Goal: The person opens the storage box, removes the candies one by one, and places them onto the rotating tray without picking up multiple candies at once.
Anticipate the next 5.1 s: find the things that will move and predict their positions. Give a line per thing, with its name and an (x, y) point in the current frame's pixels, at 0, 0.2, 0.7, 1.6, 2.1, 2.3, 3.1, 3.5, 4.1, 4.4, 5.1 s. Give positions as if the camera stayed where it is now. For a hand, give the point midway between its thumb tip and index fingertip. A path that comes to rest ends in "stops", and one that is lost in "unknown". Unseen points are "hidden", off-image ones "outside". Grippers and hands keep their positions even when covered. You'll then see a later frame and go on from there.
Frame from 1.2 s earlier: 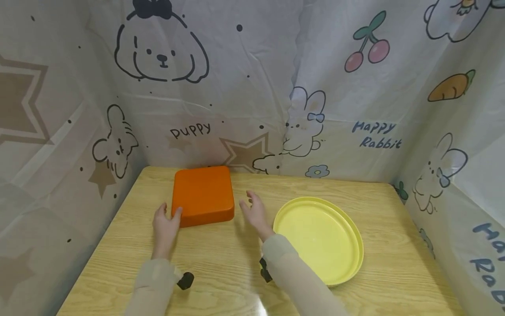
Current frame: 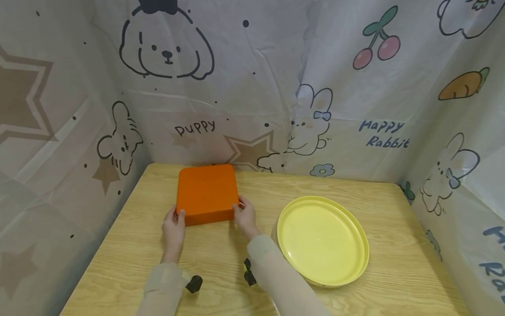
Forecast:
orange square lid: (208, 188) (209, 190) (214, 194) (226, 209) (230, 215) (230, 217) (233, 224) stops
orange square storage box: (208, 218) (209, 220) (213, 225) (224, 242) (227, 249) (228, 251) (230, 259) stops
left hand: (177, 206) (178, 207) (181, 212) (191, 223) (194, 229) (194, 230) (196, 237) (196, 237) (197, 211) (199, 205) (204, 209)
right hand: (231, 198) (233, 200) (237, 208) (248, 227) (252, 235) (253, 236) (256, 244) (256, 243) (258, 211) (258, 205) (254, 206)

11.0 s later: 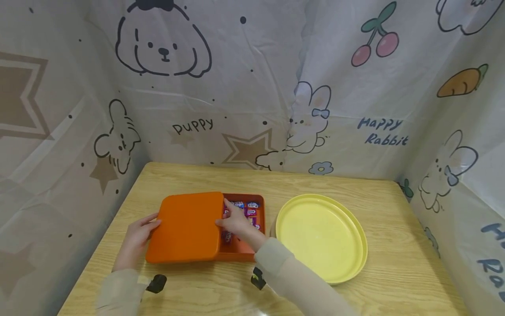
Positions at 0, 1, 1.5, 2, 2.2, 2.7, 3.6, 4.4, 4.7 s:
orange square lid: (187, 226) (159, 236) (157, 241) (157, 244) stops
right hand: (216, 207) (185, 224) (179, 229) (175, 236) (173, 236) (174, 237) (179, 213) (225, 204) (230, 210)

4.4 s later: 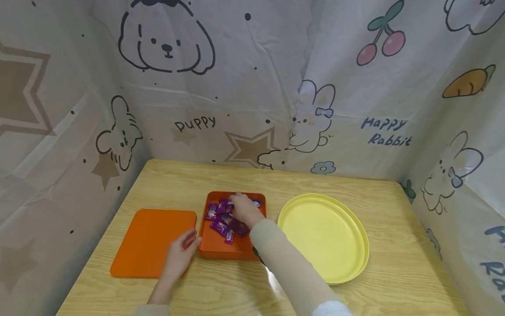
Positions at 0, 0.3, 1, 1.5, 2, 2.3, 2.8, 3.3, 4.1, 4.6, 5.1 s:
purple wrapped candy: hidden hidden hidden hidden (239, 206) (233, 205) (231, 204) (267, 198) (310, 200) (317, 205) (318, 208)
right hand: (227, 203) (232, 208) (233, 211) (233, 212) (232, 207) (227, 206) (227, 205) (263, 197) (303, 200) (311, 205) (312, 207)

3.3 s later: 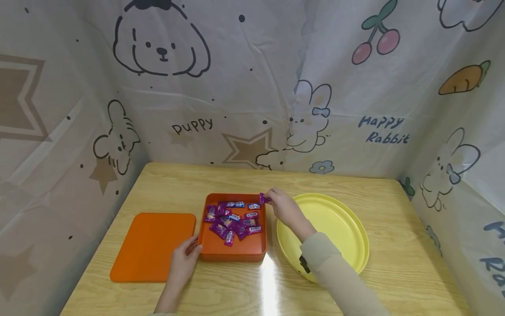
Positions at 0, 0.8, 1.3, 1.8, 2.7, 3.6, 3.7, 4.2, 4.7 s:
purple wrapped candy: (265, 199) (309, 200) (315, 205) (317, 207) (316, 207) (320, 209) stops
right hand: (261, 198) (302, 200) (310, 205) (311, 206) (309, 205) (267, 189) (260, 190) (236, 203) (236, 219)

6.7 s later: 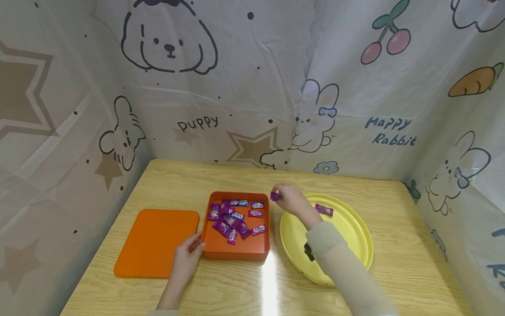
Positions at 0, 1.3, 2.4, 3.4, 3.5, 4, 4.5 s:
purple wrapped candy: (276, 197) (339, 220) (344, 228) stops
right hand: (269, 196) (335, 221) (333, 222) (258, 200) (255, 201) (243, 209) (243, 210)

